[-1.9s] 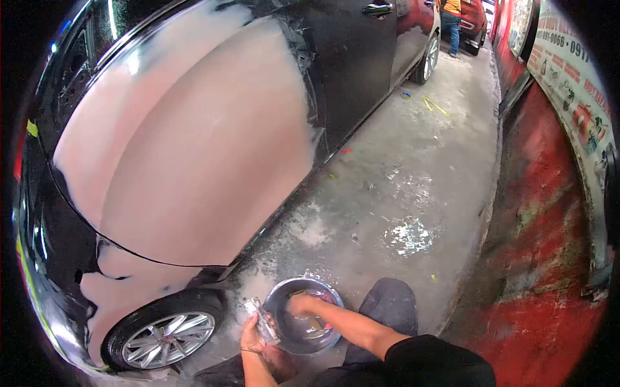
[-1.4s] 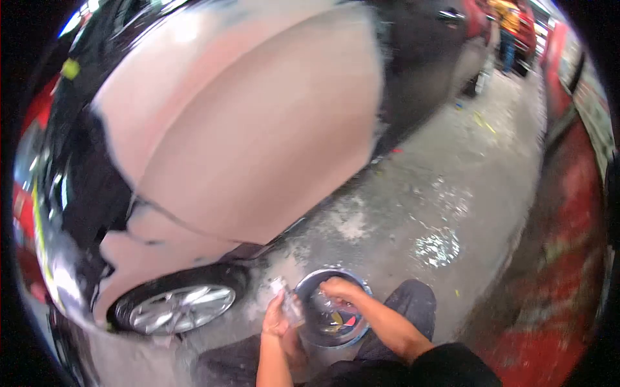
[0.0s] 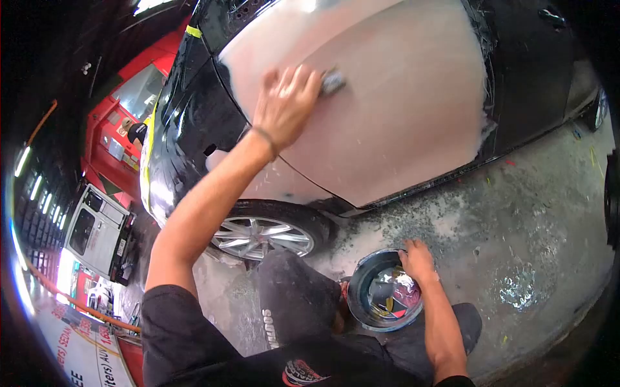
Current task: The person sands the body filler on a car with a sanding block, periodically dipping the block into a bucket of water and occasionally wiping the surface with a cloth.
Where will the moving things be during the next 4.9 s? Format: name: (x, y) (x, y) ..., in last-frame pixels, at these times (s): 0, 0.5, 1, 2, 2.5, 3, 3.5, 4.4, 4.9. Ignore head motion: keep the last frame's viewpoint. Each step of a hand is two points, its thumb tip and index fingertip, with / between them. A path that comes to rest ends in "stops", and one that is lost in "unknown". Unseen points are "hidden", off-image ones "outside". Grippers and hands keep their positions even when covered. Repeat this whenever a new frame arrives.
sanding block wrapped in sandpaper: (315, 88) (362, 45) (418, 52) (421, 74) (404, 132) (346, 144) (329, 140) (388, 69) (361, 54)
left hand: (305, 95)/(315, 79) (348, 53)/(356, 41) (406, 51)/(419, 45) (416, 68)/(427, 63) (399, 129)/(409, 123) (349, 138)/(356, 131) (329, 136)/(337, 127) (370, 80)/(382, 70) (345, 69)/(348, 57)
right hand: (402, 252)/(407, 242) (417, 257)/(414, 252) (424, 266)/(424, 260) (431, 276)/(430, 265) stops

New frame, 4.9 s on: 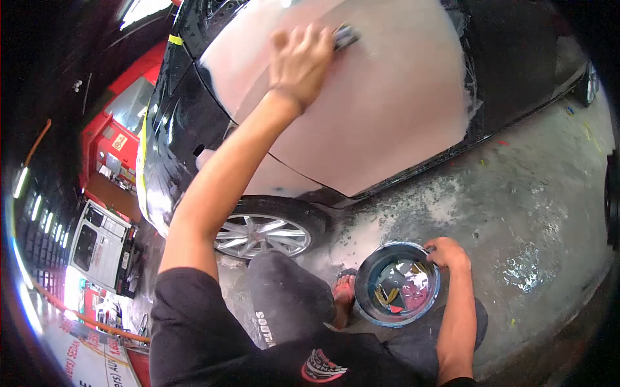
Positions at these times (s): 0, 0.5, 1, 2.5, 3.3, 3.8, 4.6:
sanding block wrapped in sandpaper: (329, 43) (276, 82) (264, 100) hidden (413, 47) (396, 97) (376, 150)
left hand: (316, 58)/(318, 46) (271, 90)/(275, 76) (259, 103)/(264, 89) outside (404, 44)/(411, 41) (388, 94)/(395, 88) (372, 160)/(375, 149)
right hand: (431, 259)/(426, 247) (430, 256)/(423, 246) (430, 258)/(422, 247) (431, 261)/(422, 248) (432, 257)/(422, 246) (434, 257)/(425, 251) (402, 217)/(400, 208)

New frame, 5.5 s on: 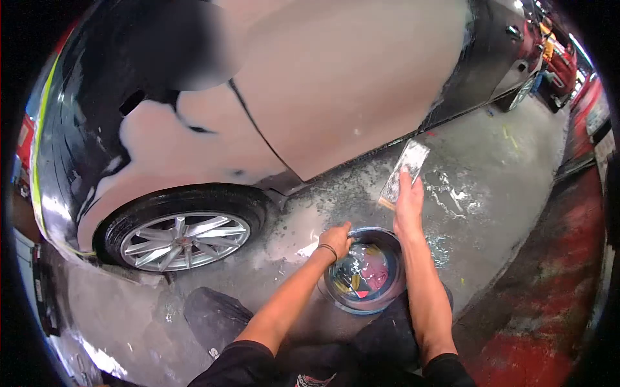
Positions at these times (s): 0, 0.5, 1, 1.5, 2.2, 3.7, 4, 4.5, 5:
sanding block wrapped in sandpaper: (404, 174) (267, 101) (323, 68) (293, 81) (269, 88) (267, 81) (402, 62) (393, 70) (360, 92)
left hand: (352, 239)/(347, 228) (287, 246)/(281, 234) (293, 233)/(293, 225) (288, 247)/(284, 241) (291, 244)/(285, 242) (290, 246)/(284, 242) (291, 245)/(285, 241) stops
right hand: (405, 169)/(399, 166) (248, 105)/(280, 107) (307, 69)/(334, 73) (277, 79)/(311, 78) (250, 113)/(276, 88) (256, 84)/(288, 77) (383, 55)/(398, 63) (376, 61)/(389, 68) (344, 86)/(360, 87)

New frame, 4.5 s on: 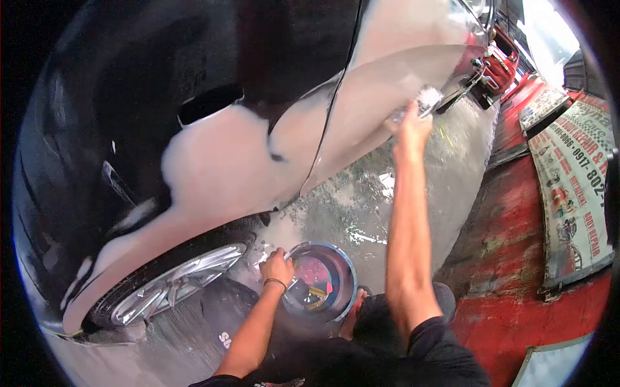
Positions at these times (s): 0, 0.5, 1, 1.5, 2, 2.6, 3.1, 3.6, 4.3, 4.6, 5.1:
sanding block wrapped in sandpaper: (417, 109) (395, 126) (387, 134) (360, 149) (318, 188) (331, 159) (336, 131) (418, 97) (404, 98) (391, 99) (365, 115)
right hand: (407, 101)/(408, 104) (385, 120)/(390, 120) (376, 129)/(381, 128) (342, 151)/(365, 144) (303, 185)/(329, 173) (310, 173)/(336, 159) (316, 152)/(347, 135) (412, 101)/(430, 98) (390, 108)/(413, 94) (373, 114)/(399, 91) (342, 137)/(367, 106)

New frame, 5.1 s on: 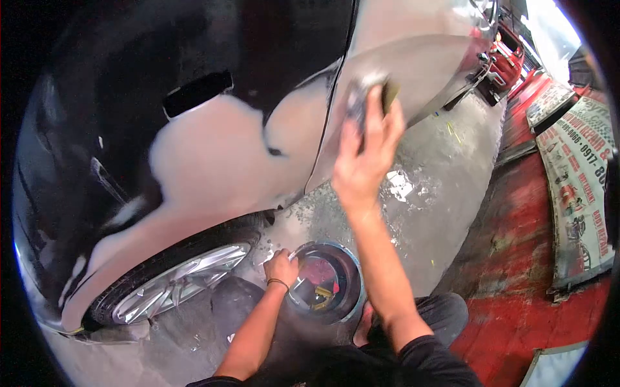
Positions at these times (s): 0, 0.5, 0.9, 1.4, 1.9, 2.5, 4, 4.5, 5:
sanding block wrapped in sandpaper: (368, 106) (341, 142) (337, 151) (362, 114) (412, 71) (391, 86) (441, 62) (445, 50) (438, 50)
right hand: (345, 131)/(370, 97) (325, 149)/(345, 121) (322, 161)/(339, 134) (345, 137)/(367, 105) (394, 80)/(422, 59) (384, 89)/(413, 68) (444, 54)/(446, 52) (455, 36)/(452, 43) (451, 40)/(452, 47)

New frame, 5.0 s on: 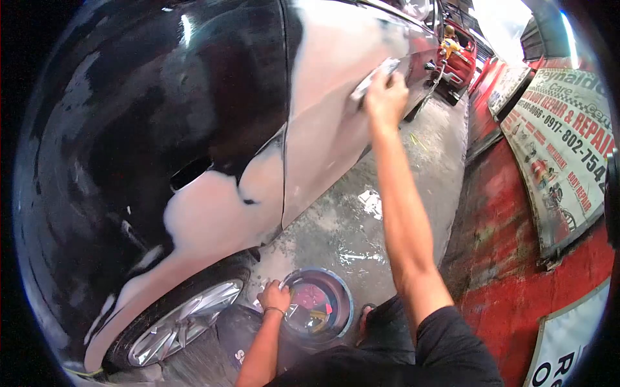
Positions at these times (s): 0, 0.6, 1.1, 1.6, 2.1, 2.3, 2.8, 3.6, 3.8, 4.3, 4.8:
sanding block wrapped in sandpaper: (375, 80) (378, 79) (388, 73) (390, 71) (378, 81) (362, 97) (346, 132) (339, 143) (358, 126) (337, 232) (282, 276)
left hand: (287, 287)/(279, 284) (286, 287)/(279, 283) (287, 287)/(279, 282) (286, 287)/(278, 282) (287, 286)/(278, 281) (285, 286)/(277, 282) (285, 287)/(279, 282) (288, 288)/(279, 282) (287, 287)/(281, 280) (292, 280)/(287, 271) (276, 271)/(275, 257)
right hand: (384, 69)/(388, 73) (384, 72)/(389, 71) (389, 67)/(399, 66) (388, 67)/(400, 63) (370, 84)/(384, 75) (357, 109)/(371, 91) (336, 143)/(352, 124) (334, 148)/(352, 129) (347, 136)/(363, 117) (350, 222)/(331, 222) (302, 278)/(299, 282)

